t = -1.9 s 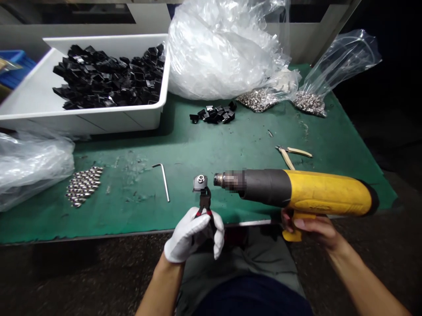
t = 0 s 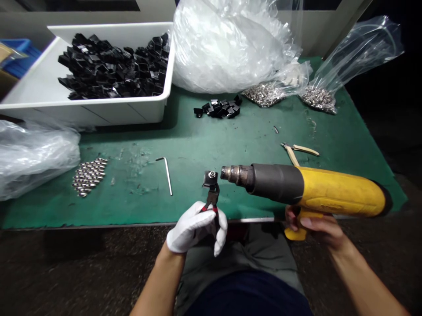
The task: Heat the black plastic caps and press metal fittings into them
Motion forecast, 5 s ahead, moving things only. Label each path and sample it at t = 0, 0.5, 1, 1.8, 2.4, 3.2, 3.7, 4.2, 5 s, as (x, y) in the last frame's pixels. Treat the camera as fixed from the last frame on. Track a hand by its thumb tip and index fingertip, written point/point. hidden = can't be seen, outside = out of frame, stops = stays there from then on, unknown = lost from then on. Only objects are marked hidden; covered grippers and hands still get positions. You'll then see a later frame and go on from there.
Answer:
red and black handled pliers: (212, 202) (213, 202) (213, 202) (213, 202) (198, 198) (201, 208) (203, 208) stops
black plastic cap: (210, 179) (212, 179) (212, 180) (212, 179) (189, 181) (189, 196) (193, 196) stops
small metal fitting: (212, 175) (214, 174) (215, 175) (214, 174) (191, 175) (192, 191) (196, 191) stops
left hand: (214, 214)/(226, 228) (217, 215)/(227, 230) (216, 215)/(227, 229) (216, 215)/(227, 230) (212, 191)/(212, 189) (208, 196)/(204, 191) (209, 196)/(207, 192) (211, 196)/(209, 191) (213, 195)/(211, 192)
right hand: (305, 220)/(291, 211) (304, 220)/(291, 210) (305, 220)/(293, 210) (304, 220)/(292, 212) (308, 221)/(294, 216) (310, 226)/(307, 234) (304, 226)/(292, 223) stops

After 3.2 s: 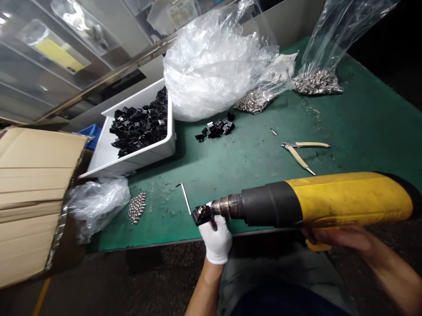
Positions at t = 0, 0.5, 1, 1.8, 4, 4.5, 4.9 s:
red and black handled pliers: (213, 224) (215, 224) (215, 224) (215, 224) (206, 220) (224, 222) (239, 224)
black plastic cap: (201, 215) (205, 214) (205, 214) (206, 214) (195, 203) (210, 194) (223, 186)
left hand: (216, 213)/(215, 208) (218, 213)/(218, 207) (218, 213)/(220, 207) (220, 212)/(221, 208) (210, 222)/(224, 224) unknown
right hand: (320, 235)/(321, 244) (316, 234)/(306, 231) stops

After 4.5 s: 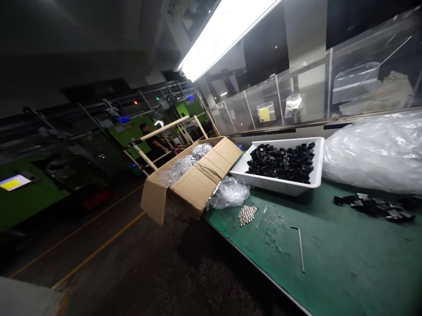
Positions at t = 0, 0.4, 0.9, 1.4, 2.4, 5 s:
black plastic cap: (383, 270) outside outside outside outside outside
small metal fitting: hidden hidden outside outside (401, 314) outside
silver hex key: (301, 248) (301, 248) (301, 248) (320, 236) (364, 301) hidden

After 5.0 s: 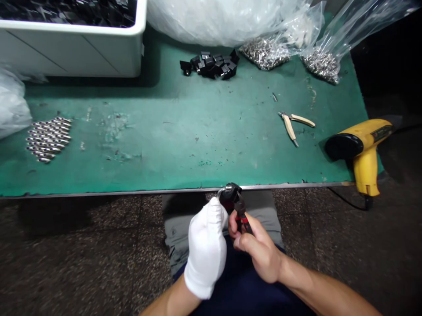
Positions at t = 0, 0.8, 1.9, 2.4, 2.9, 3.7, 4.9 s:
red and black handled pliers: (241, 218) (240, 220) (253, 205) (262, 191) (258, 167) (264, 173) hidden
black plastic cap: (231, 192) (232, 193) (234, 190) (238, 179) (236, 160) (242, 169) hidden
small metal fitting: (228, 189) (228, 189) (232, 183) (235, 174) (233, 154) (239, 164) hidden
silver hex key: hidden (219, 194) hidden (228, 171) (226, 150) (233, 160) hidden
right hand: (236, 242)/(236, 235) (231, 245)/(231, 236) (255, 220)/(257, 221) (270, 205)/(276, 203) (268, 179)/(271, 177) (275, 183)/(276, 178) unknown

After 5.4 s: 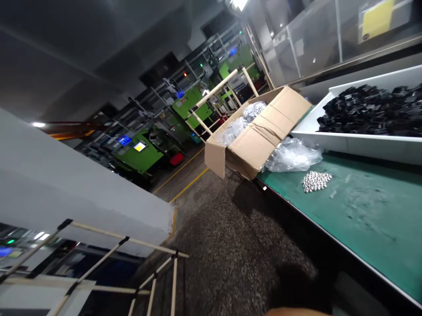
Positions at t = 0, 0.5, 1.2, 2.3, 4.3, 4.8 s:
small metal fitting: hidden outside outside outside outside (344, 204)
silver hex key: hidden outside outside outside (420, 262) (339, 207)

